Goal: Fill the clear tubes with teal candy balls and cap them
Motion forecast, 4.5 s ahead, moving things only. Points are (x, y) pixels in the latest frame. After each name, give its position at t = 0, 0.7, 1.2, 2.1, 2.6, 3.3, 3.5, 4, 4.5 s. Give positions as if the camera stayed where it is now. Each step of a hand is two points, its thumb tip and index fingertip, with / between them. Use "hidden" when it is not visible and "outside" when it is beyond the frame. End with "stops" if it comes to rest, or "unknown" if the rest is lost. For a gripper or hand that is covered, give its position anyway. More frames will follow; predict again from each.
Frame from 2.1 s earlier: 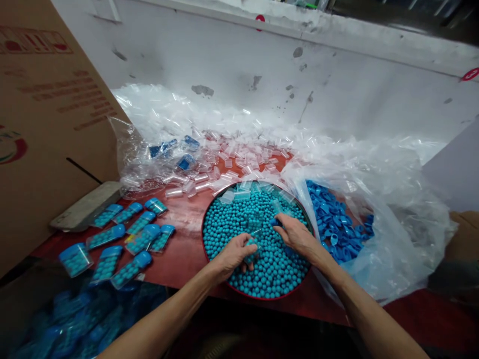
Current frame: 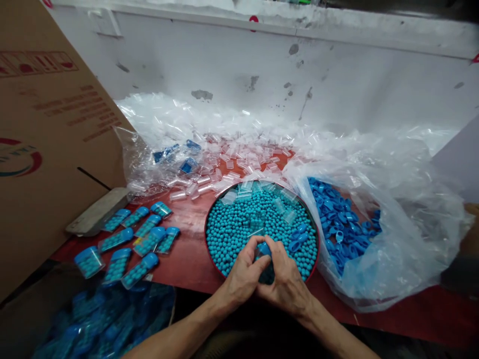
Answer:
clear tube with teal candy: (266, 270) (262, 269) (181, 242) (189, 229) stops
blue plastic cap: (263, 248) (262, 250) (183, 231) (188, 220) stops
clear tube with teal candy: hidden hidden hidden (265, 234) (263, 232) (258, 242) (259, 241) (259, 246) (262, 246)
left hand: (271, 258)/(272, 246) (270, 259)/(269, 244) (187, 232)/(184, 222) (264, 241)/(267, 244) (265, 237)/(267, 234) (262, 241)/(264, 239) (264, 242)/(266, 240) (266, 243)/(265, 233) (269, 245)/(267, 226)
right hand: (257, 275)/(265, 237) (253, 279)/(264, 239) (278, 237)/(271, 230) (271, 230)/(268, 231) (272, 242)/(267, 243) (281, 222)/(275, 217) (272, 226)/(263, 222) (270, 232)/(262, 231) (273, 237)/(267, 235)

